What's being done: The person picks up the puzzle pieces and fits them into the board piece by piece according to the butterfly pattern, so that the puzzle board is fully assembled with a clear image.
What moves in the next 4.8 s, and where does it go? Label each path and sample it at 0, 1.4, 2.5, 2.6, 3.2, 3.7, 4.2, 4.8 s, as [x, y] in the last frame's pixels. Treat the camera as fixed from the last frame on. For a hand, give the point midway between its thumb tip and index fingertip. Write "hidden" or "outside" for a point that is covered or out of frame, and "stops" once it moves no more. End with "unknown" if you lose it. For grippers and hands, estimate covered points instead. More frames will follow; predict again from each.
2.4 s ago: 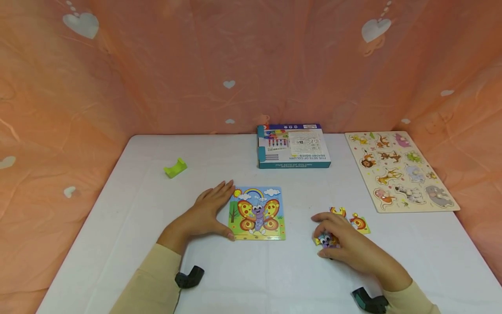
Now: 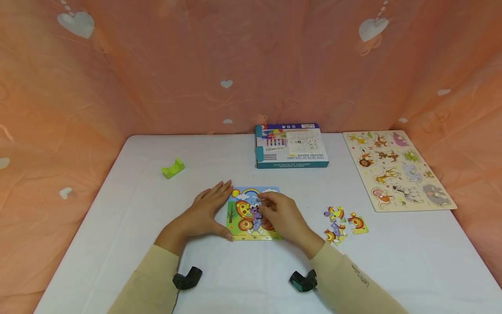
yellow upper wing puzzle piece: [335, 213] [335, 213] [335, 213] [335, 213] [335, 213] [335, 213] [336, 211] [322, 208]
right hand: [255, 203] [246, 225] [297, 202] [308, 198] [350, 187] [326, 213] [326, 212] [317, 203]

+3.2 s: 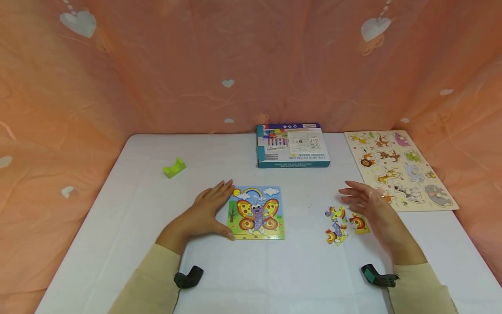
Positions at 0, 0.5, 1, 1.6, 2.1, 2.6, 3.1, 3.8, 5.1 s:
yellow upper wing puzzle piece: [336, 213] [336, 213] [338, 211] [323, 208] [298, 215] [277, 211] [272, 209] stops
right hand: [351, 187] [327, 213] [327, 212] [318, 203] [298, 215] [280, 207] [273, 206] [262, 225] [352, 192]

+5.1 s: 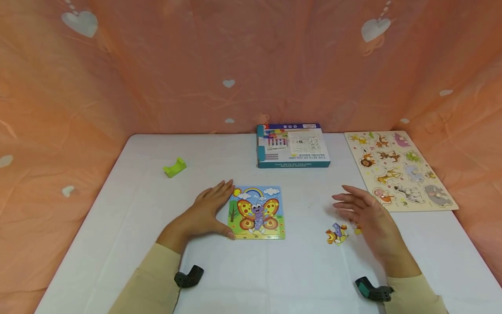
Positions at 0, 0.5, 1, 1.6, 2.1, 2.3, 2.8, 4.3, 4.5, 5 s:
orange wing corner puzzle piece: [355, 227] [355, 227] [355, 227] [355, 227] [363, 224] [358, 224] [338, 223] [273, 225] stops
butterfly lower body puzzle piece: [337, 233] [337, 233] [337, 235] [356, 250] stops
right hand: [352, 192] [362, 198] [327, 238] [337, 230] [356, 223] [350, 223] [331, 212] [273, 219] [272, 225] [265, 240]

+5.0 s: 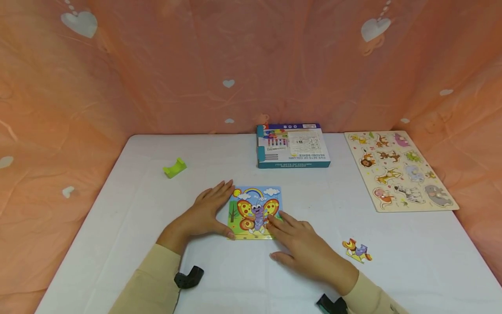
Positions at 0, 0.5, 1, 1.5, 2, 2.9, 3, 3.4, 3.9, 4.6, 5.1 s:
butterfly lower body puzzle piece: [357, 250] [357, 250] [357, 250] [357, 250] [357, 250] [356, 247] [356, 247] [357, 244] [329, 232] [276, 221] [269, 222]
right hand: [265, 240] [266, 239] [268, 238] [305, 212] [352, 205] [344, 243] [345, 246] [344, 242] [327, 227] [276, 217] [269, 210]

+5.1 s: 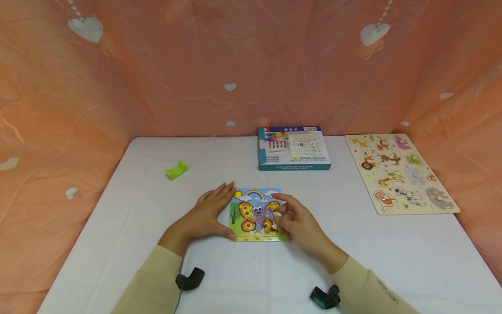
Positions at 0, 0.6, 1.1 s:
butterfly lower body puzzle piece: [270, 223] [259, 224] [258, 225]
right hand: [269, 211] [257, 223] [259, 220]

